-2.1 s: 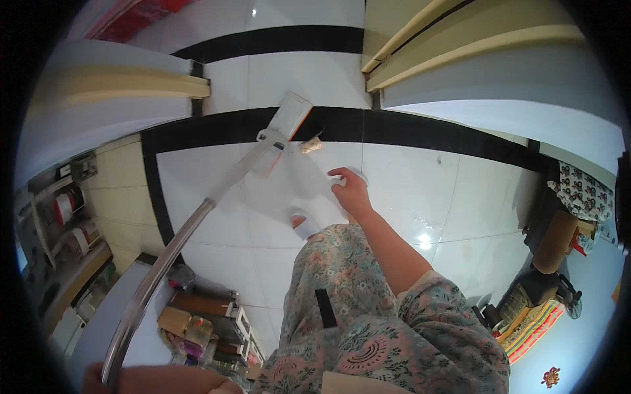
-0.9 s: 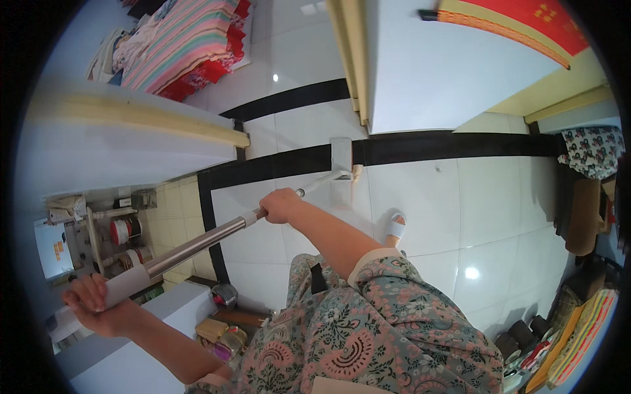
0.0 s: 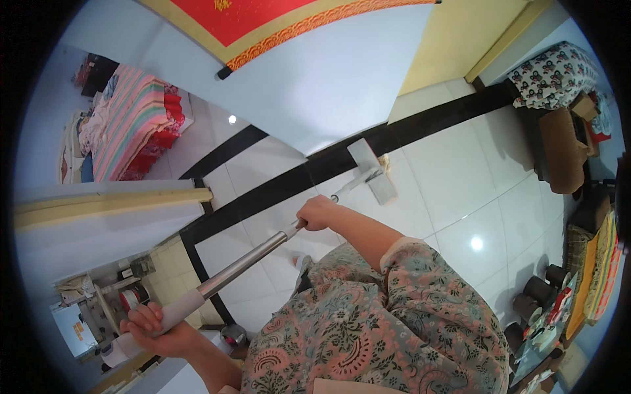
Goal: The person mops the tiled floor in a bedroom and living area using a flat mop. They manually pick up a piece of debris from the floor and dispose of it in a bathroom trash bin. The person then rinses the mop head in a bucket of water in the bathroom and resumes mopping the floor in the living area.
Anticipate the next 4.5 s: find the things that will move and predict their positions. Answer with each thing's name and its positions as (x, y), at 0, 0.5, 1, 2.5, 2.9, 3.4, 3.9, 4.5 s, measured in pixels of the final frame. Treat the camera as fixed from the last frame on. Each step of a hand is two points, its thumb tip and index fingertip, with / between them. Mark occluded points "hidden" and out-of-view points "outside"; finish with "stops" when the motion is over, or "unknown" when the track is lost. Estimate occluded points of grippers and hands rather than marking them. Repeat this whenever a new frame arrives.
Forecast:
flat mop with metal handle: (289, 231) (317, 244) (457, 159) (429, 207) (422, 207) (501, 133) (512, 152) (476, 166)
right hand: (308, 226)/(306, 226) (319, 223)/(325, 218) (427, 150)/(437, 157) (390, 194)/(394, 190) (390, 196)/(392, 195) (475, 140)/(479, 142) (489, 151)/(490, 150) (462, 166)/(466, 161)

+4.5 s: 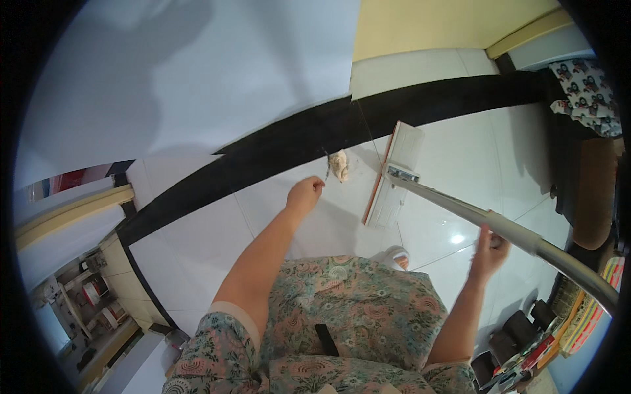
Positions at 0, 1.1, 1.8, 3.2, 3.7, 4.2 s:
flat mop with metal handle: (513, 231) (456, 199) (455, 197) (452, 195) (444, 195) hidden
crumpled beige tissue: (339, 164) (329, 146) (345, 141) (327, 162) (336, 159) (366, 160)
crumpled white tissue: hidden (460, 218) (475, 222) (481, 225) (472, 225) hidden
left hand: (321, 187)/(320, 183) (320, 145)/(324, 139) (337, 140)/(343, 140) (319, 167)/(326, 156) (332, 172)/(335, 151) (355, 168)/(368, 155)
right hand: (485, 222)/(496, 213) (469, 201)/(479, 193) (486, 207)/(494, 197) (496, 209)/(496, 199) (484, 206)/(487, 201) unknown

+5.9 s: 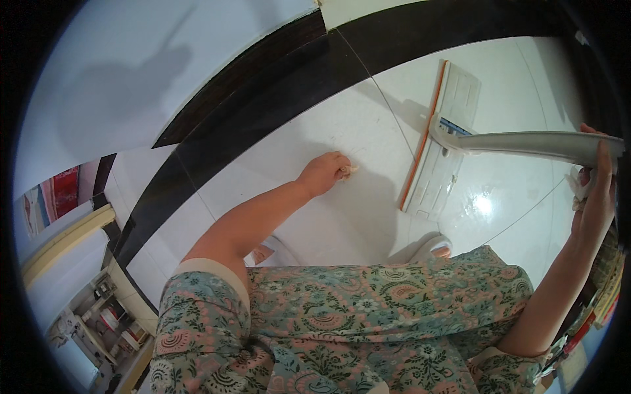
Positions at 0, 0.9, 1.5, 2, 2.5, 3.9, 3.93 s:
flat mop with metal handle: (552, 146) (544, 144) (553, 151) (551, 147) (545, 145) (611, 153) (611, 157)
crumpled beige tissue: (349, 169) (359, 166) (370, 113) (386, 166) (339, 134) (318, 213) (313, 208)
left hand: (343, 173)/(346, 167) (356, 175)/(356, 159) (369, 118)/(371, 108) (374, 164)/(383, 165) (336, 141)/(342, 135) (307, 211)/(318, 189) (307, 211)/(317, 186)
right hand: (594, 145)/(591, 131) (604, 146)/(589, 133) (609, 147)/(591, 143) (611, 146)/(595, 138) (610, 147)/(592, 136) (596, 135)/(585, 133) (595, 138)/(587, 134)

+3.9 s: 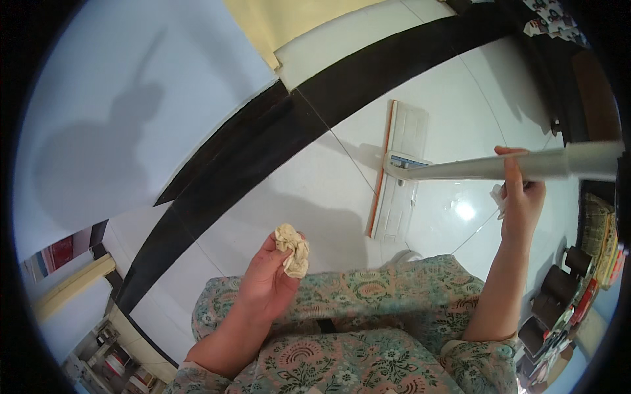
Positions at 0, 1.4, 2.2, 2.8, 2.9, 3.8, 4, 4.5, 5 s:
flat mop with metal handle: (532, 164) (545, 145) (556, 180) hidden hidden hidden hidden hidden hidden
crumpled beige tissue: (293, 250) (418, 206) (322, 270) outside hidden hidden hidden hidden hidden
crumpled white tissue: (498, 199) (513, 187) (505, 203) hidden hidden hidden hidden hidden hidden
left hand: (289, 252)/(294, 236) (410, 210)/(416, 208) (311, 270)/(321, 254) outside unknown
right hand: (509, 156)/(506, 152) (523, 143)/(516, 144) (510, 161)/(514, 162) unknown

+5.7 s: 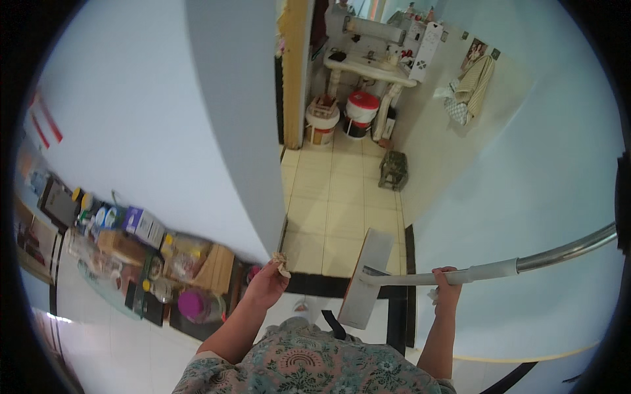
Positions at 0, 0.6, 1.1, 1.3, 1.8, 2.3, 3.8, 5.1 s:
flat mop with metal handle: (471, 274) (442, 143) (365, 109) (345, 102) (306, 90) (281, 75) (279, 77) (272, 84)
crumpled beige tissue: (281, 265) (298, 193) (288, 182) (283, 167) (265, 138) (246, 132) (275, 121) (275, 121)
left hand: (276, 261)/(281, 256) (315, 152)/(315, 150) (301, 127)/(299, 126) (293, 110)/(291, 109) (273, 84)/(270, 85) (249, 83)/(246, 84) (256, 84)/(254, 89) (247, 98)/(248, 100)
right hand: (438, 272)/(441, 272) (423, 153)/(427, 152) (369, 125)/(371, 124) (352, 116)/(355, 116) (315, 98)/(315, 100) (283, 84)/(285, 86) (267, 83)/(269, 82) (265, 90)/(269, 89)

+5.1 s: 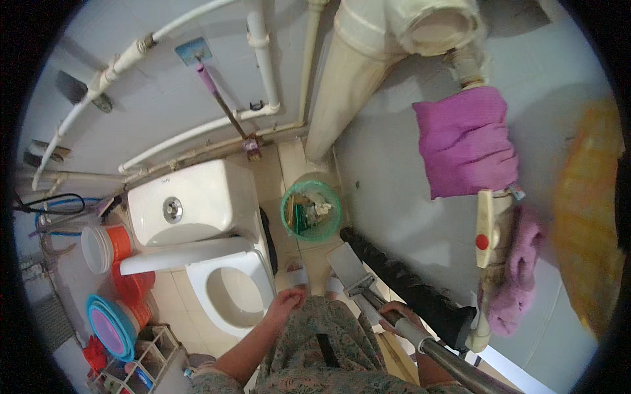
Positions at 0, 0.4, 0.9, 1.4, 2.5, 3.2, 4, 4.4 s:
flat mop with metal handle: (412, 335) (397, 309) (394, 272) (386, 265) outside outside outside outside
crumpled white tissue: hidden hidden hidden hidden (343, 360) outside (332, 220) (302, 227)
left hand: (299, 297)/(303, 295) (358, 224)/(359, 216) (366, 185)/(362, 182) (330, 235)/(330, 225) outside outside unknown
right hand: (380, 323)/(384, 311) (365, 302)/(368, 292) (354, 275)/(359, 268) (352, 276)/(357, 270) (325, 362)/(312, 343) outside/(225, 392) (344, 204)/(340, 196) (307, 213)/(304, 207)

